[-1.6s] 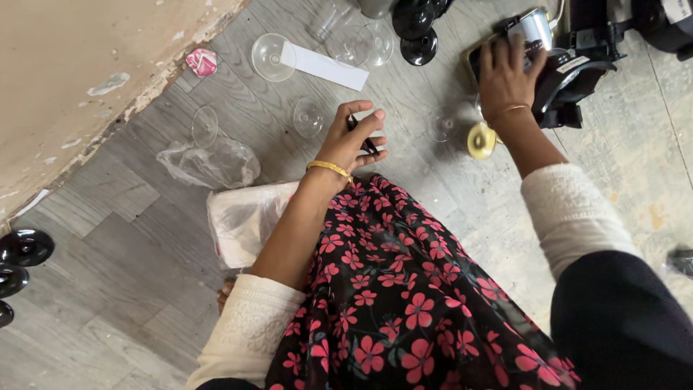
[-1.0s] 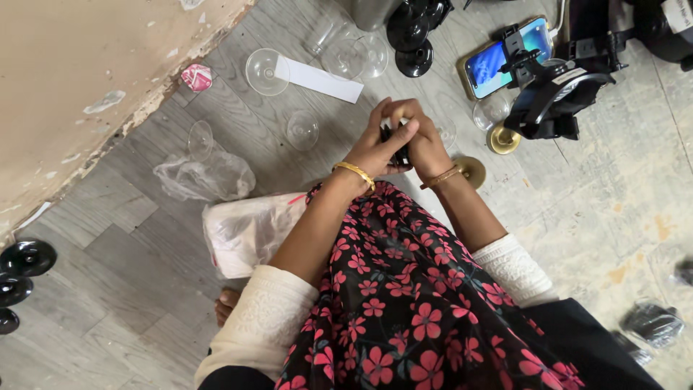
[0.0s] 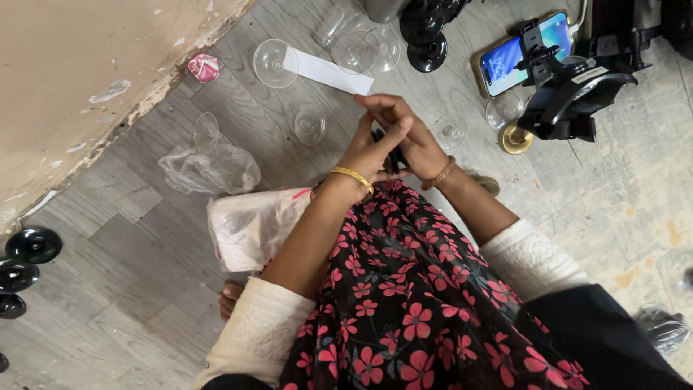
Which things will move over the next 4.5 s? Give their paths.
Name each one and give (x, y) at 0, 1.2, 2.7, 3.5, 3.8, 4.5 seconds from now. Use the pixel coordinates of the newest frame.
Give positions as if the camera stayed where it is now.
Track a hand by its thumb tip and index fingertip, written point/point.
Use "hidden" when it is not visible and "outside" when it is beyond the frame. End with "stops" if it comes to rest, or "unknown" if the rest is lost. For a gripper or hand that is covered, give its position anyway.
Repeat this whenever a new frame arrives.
stack of black plastic discs: (388, 149) (377, 141) (386, 124) (386, 131) (373, 129) (371, 134)
black plastic disc: hidden hidden (466, 110) (466, 110) (455, 111) (423, 102)
left hand: (407, 124)/(383, 109) (375, 101)/(382, 98) (386, 94)/(388, 92) (393, 116)/(385, 101) (383, 115)/(374, 97) (369, 104)/(380, 96)
right hand: (388, 121)/(373, 95) (408, 152)/(399, 135) (398, 104)/(413, 95) (423, 133)/(418, 123) (456, 121)/(460, 94) (421, 110)/(442, 81)

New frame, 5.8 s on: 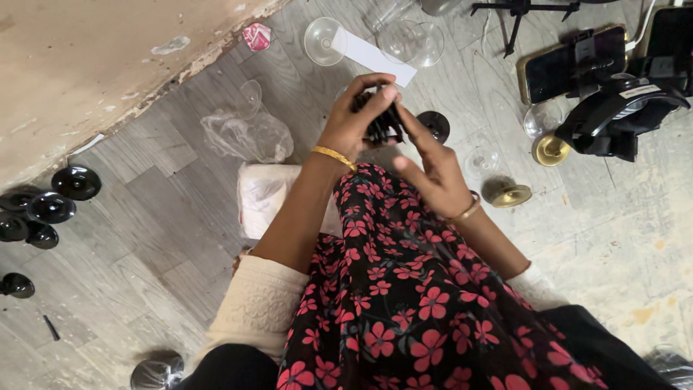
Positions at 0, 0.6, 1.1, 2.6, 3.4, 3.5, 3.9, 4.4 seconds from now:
stack of black plastic discs: (380, 117) (358, 100) (206, 166) (134, 281) (114, 275) (128, 272) (160, 256) (147, 260)
black plastic disc: (432, 127) (414, 148) (387, 88) (422, 73) hidden hidden hidden hidden
black plastic disc: (77, 182) (77, 182) (77, 182) (77, 182) (77, 182) (77, 182) (116, 152) hidden
left hand: (393, 92)/(395, 80) (366, 74)/(369, 65) (193, 139)/(207, 121) (83, 299)/(106, 252) (84, 297)/(93, 261) (96, 298)/(104, 264) (131, 278)/(141, 258) (128, 269)/(136, 231)
right hand: (408, 152)/(407, 110) (424, 158)/(426, 127) (381, 108)/(387, 68) (412, 68)/(420, 52) (102, 249)/(95, 253) (110, 220)/(109, 219) (121, 156)/(113, 153) (146, 270)/(111, 260)

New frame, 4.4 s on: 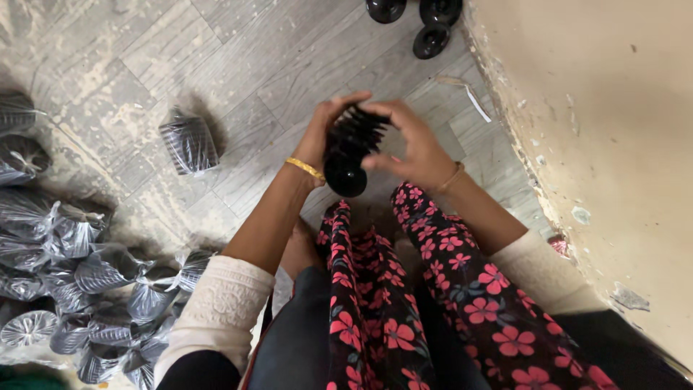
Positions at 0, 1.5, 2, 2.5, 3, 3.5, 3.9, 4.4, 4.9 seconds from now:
stack of black plastic discs: (355, 135) (339, 110) (330, 113) (321, 101) (328, 101) (317, 103) (324, 100) (342, 94) (364, 26)
black plastic disc: (431, 41) (351, 80) hidden hidden hidden hidden hidden hidden hidden
black plastic disc: (440, 9) (440, 9) (440, 9) outside (339, 45) hidden hidden hidden hidden
black plastic disc: outside outside outside outside outside outside (405, 36) hidden hidden
left hand: (332, 99)/(369, 97) (338, 78)/(345, 61) (320, 74)/(345, 59) (314, 65)/(326, 60) (325, 70)/(337, 49) (308, 76)/(321, 55) (321, 77)/(334, 54) (353, 90)/(337, 31) (351, 18)/outside
right hand: (365, 158)/(365, 109) (368, 75)/(352, 73) (361, 114)/(347, 81) (436, 24)/outside (367, 61)/(359, 48) (378, 12)/outside (410, 45)/(406, 20) (345, 33)/(341, 5) (353, 67)/outside

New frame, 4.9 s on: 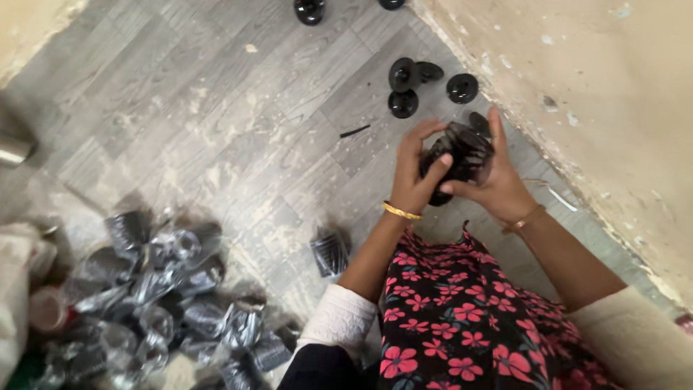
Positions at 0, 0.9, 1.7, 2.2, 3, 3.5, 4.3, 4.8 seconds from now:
stack of black plastic discs: (457, 160) (600, 11) (554, 30) (462, 163) (437, 213) (428, 225) (413, 215) (396, 218)
black plastic disc: hidden hidden hidden hidden (464, 154) (464, 154) (464, 154) (443, 155)
left hand: (448, 158)/(438, 126) (398, 13)/outside (445, 105)/(439, 78) (466, 200)/(431, 139) (433, 188)/(445, 179) (412, 187)/(439, 182) (400, 183)/(421, 177) (383, 188)/(406, 197)
right hand: (452, 188)/(494, 110) (555, 92)/outside (526, 84)/(528, 26) (450, 189)/(479, 135) (473, 187)/(466, 178) (468, 197)/(453, 190) (442, 187)/(428, 178) (441, 166)/(433, 155)

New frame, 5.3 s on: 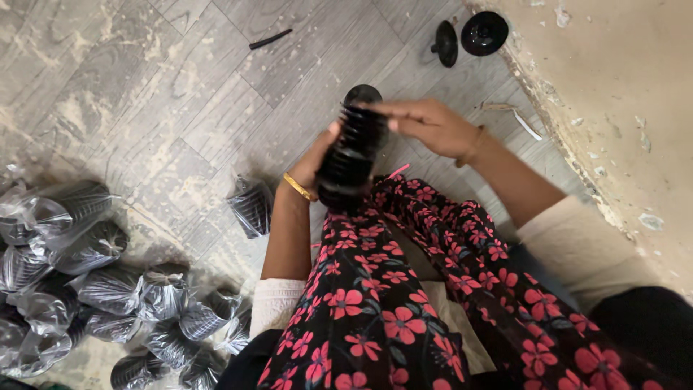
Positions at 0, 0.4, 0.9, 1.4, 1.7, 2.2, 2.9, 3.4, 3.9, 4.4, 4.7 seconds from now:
stack of black plastic discs: (351, 158) (323, 144) (353, 141) (368, 139) (354, 138) (376, 192) (382, 220) (372, 180) (379, 174) (366, 144) (368, 141)
black plastic disc: (484, 34) (484, 34) (484, 34) (484, 34) (484, 34) (484, 34) (484, 34) (484, 34) (484, 34) (469, 28) (391, 57)
black plastic disc: (445, 43) (445, 43) (445, 43) (445, 43) (400, 44) (397, 123) hidden hidden hidden hidden hidden
black plastic disc: (363, 97) (365, 102) (392, 55) hidden hidden hidden hidden hidden hidden hidden hidden
left hand: (329, 121)/(362, 128) (297, 110)/(332, 95) (342, 102)/(365, 90) (357, 106)/(378, 93) (336, 105)/(365, 116) (354, 164)/(387, 181) (361, 219)/(366, 169) (350, 168)/(368, 137) (361, 165)/(378, 108) (342, 134)/(374, 89) (346, 131)/(377, 80)
right hand: (392, 124)/(373, 105) (375, 116)/(366, 98) (410, 71)/(413, 48) (422, 112)/(413, 97) (407, 60)/(396, 42) (413, 123)/(405, 123) (407, 170)/(394, 175) (406, 116)/(401, 107) (431, 148)/(414, 130) (466, 44)/(466, 24) (416, 65)/(403, 60)

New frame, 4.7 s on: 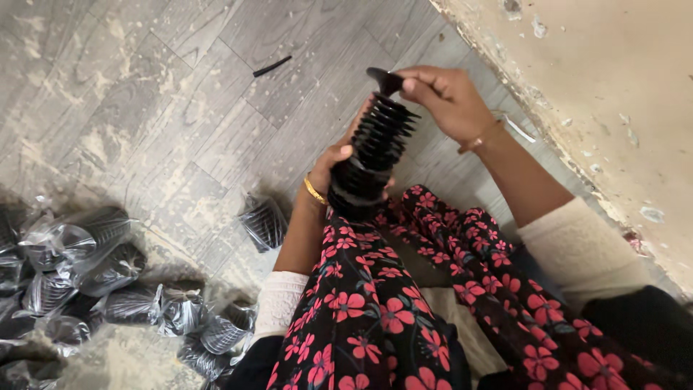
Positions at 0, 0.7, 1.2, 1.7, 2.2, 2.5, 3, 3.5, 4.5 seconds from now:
stack of black plastic discs: (370, 157) (429, 212) (685, 389) outside outside outside outside (548, 361) outside
black plastic disc: (387, 80) (481, 97) hidden hidden hidden hidden hidden hidden hidden
clear plastic disc: hidden hidden hidden hidden hidden hidden hidden (579, 253) (595, 269)
left hand: (349, 150)/(375, 100) (404, 187)/(447, 106) (585, 317)/(607, 225) outside outside outside outside (506, 323)/(532, 323) (574, 265)/(591, 266)
right hand: (410, 84)/(398, 80) (512, 110)/(495, 94) (676, 314)/(667, 285) outside outside outside (503, 383)/outside (537, 369)/(569, 365) outside

